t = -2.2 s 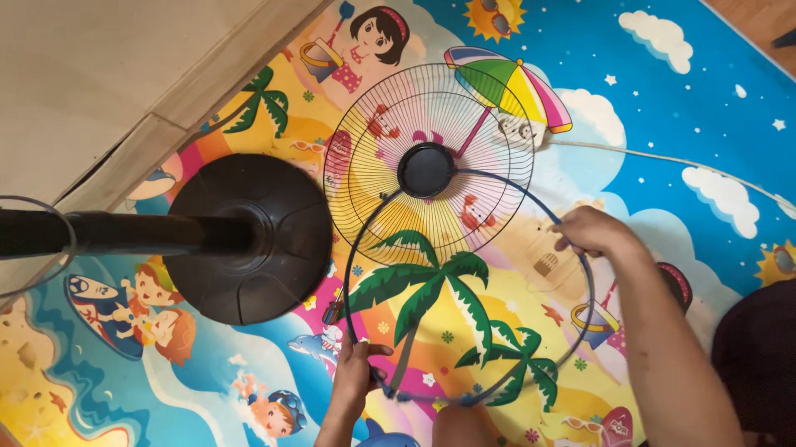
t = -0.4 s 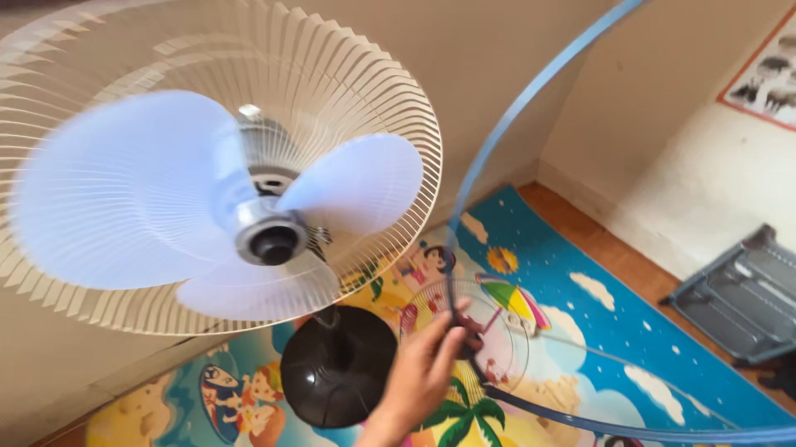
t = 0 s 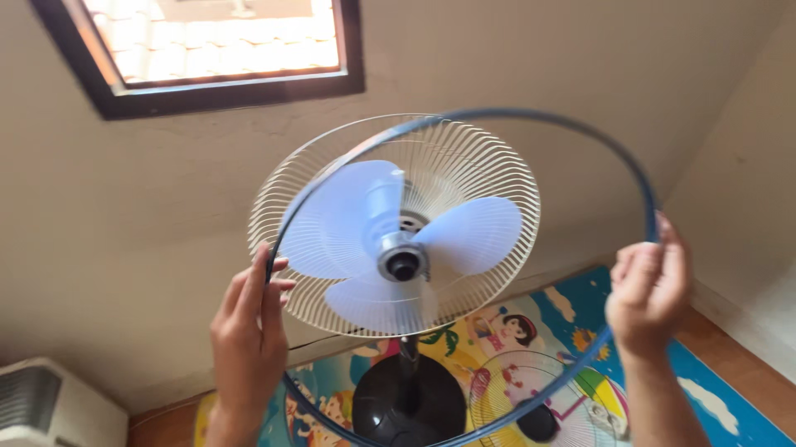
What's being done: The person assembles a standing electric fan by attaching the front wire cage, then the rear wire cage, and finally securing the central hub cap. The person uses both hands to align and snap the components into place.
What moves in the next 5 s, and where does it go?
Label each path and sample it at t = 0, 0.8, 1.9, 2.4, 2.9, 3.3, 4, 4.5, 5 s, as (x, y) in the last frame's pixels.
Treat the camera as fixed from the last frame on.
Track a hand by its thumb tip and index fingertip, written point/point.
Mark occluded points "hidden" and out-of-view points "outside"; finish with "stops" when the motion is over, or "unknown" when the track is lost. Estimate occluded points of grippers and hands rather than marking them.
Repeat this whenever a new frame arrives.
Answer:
dark blue plastic fan rim ring: (460, 283) (406, 219) (394, 216) (390, 195) (413, 249) (404, 238) (420, 210) (419, 212) (397, 209)
left hand: (278, 284)/(264, 245) (242, 212)/(230, 180) (255, 247)/(245, 225) (315, 332)/(301, 316) (371, 351)/(364, 344) (374, 347)/(365, 341) (393, 352)/(391, 342) (399, 355)/(396, 348) (399, 354)/(401, 352)
right hand: (650, 245)/(644, 221) (568, 181)/(563, 166) (544, 212)/(542, 201) (524, 278)/(530, 264) (468, 321)/(468, 315) (467, 312)/(466, 301) (452, 327)/(446, 322) (443, 331)/(435, 332) (424, 365)/(422, 348)

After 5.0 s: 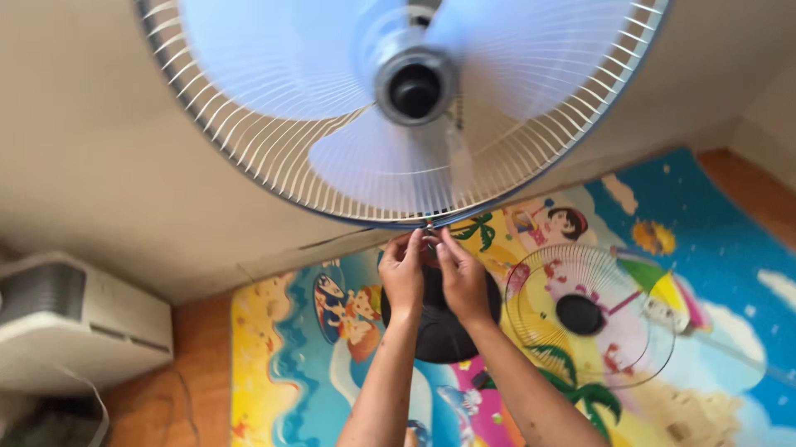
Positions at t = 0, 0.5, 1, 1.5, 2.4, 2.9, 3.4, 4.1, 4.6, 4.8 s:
dark blue plastic fan rim ring: (404, 43) (361, 46) (367, 26) (406, 24) (372, 65) outside outside outside hidden hidden
left hand: (413, 233)/(416, 232) (412, 240)/(415, 242) (360, 232)/(353, 217) (245, 179)/(232, 157) (214, 212)/(213, 194) (127, 177)/(135, 144) (168, 233)/(193, 195) (201, 245)/(214, 201) outside outside
right hand: (442, 243)/(440, 226) (446, 242)/(440, 230) (530, 211)/(526, 190) (627, 90)/(618, 80) (625, 112)/(604, 109) unknown

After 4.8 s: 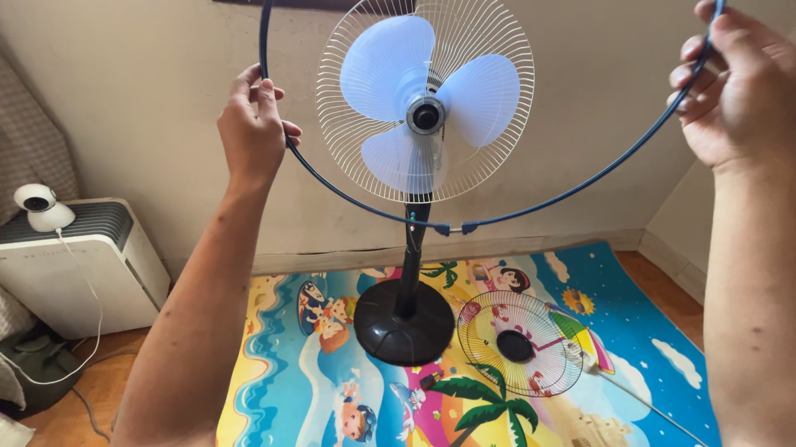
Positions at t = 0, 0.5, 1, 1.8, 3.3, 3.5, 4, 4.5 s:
dark blue plastic fan rim ring: (491, 56) (429, 82) (430, 103) (432, 110) (444, 97) (444, 97) (441, 101) (436, 99)
left hand: (267, 83)/(263, 66) (294, 144)/(283, 119) (312, 150)/(301, 128) (327, 150)/(317, 131) (379, 202)/(374, 203) (386, 208)/(383, 209) (403, 213)/(400, 214) (407, 218)/(403, 220)
right hand: (714, 31)/(701, 29) (559, 134)/(557, 122) (544, 137)/(545, 127) (538, 141)/(537, 133) (473, 195)/(473, 195) (467, 197)/(468, 197) (458, 207)/(457, 207) (455, 216)/(455, 216)

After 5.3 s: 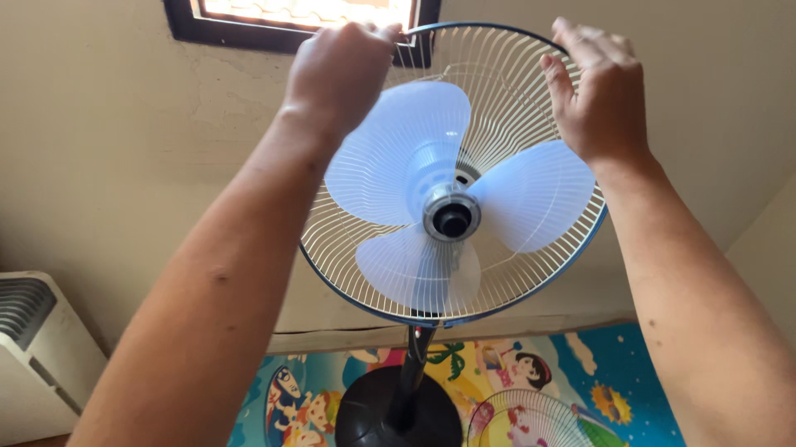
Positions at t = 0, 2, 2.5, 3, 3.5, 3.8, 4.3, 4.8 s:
dark blue plastic fan rim ring: (458, 174) (450, 177) (455, 176) (440, 175) (432, 173) (415, 185) (414, 193) (414, 193)
left hand: (384, 50)/(393, 21) (280, 213)/(269, 194) (310, 259)/(298, 256) (348, 301)/(334, 301) (356, 307)/(345, 301) (355, 317)/(341, 308) (402, 415)/(393, 405) outside

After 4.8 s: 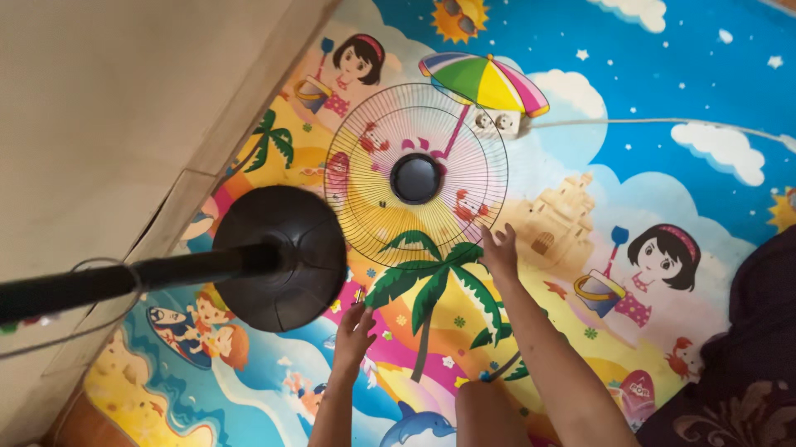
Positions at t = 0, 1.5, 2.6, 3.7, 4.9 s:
black wire front fan grille: (417, 178) (479, 299) outside outside outside
left hand: (368, 312)/(363, 305) outside outside outside outside
right hand: (483, 228)/(505, 223) outside unknown

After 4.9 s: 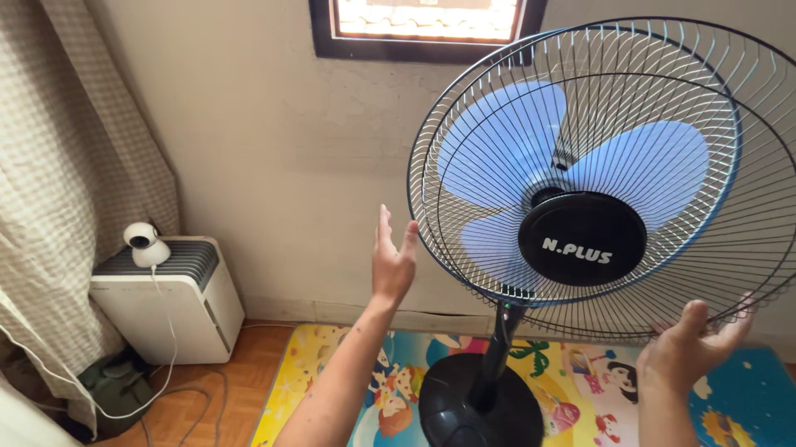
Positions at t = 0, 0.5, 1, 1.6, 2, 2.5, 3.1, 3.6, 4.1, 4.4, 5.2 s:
dark blue plastic fan rim ring: (575, 166) (570, 164) (571, 171) (563, 175) (557, 183) (543, 176) (534, 169) (531, 166) (542, 166) (551, 167) (571, 169)
black wire front fan grille: (582, 238) (560, 229) (557, 230) (557, 230) (557, 228) (551, 225) (547, 226) (545, 225) (553, 229) (544, 226) (550, 228)
left hand: (419, 225)/(383, 205) (401, 189)/(400, 172) (404, 191)/(403, 177) (409, 190)/(406, 176) (408, 191)/(405, 177) (418, 195)/(404, 178) (414, 193)/(406, 178) (413, 195)/(405, 179) (420, 197)/(408, 181) (408, 201)/(399, 183) (399, 197)/(404, 183)
right hand: (693, 305)/(740, 297) (666, 283)/(712, 280) (659, 276)/(700, 277) (661, 274)/(699, 269) (658, 267)/(690, 267) (656, 262)/(696, 263) (655, 266)/(695, 261) (692, 274)/(689, 258) (697, 279)/(704, 264) (654, 267)/(690, 248) (650, 263)/(698, 250)

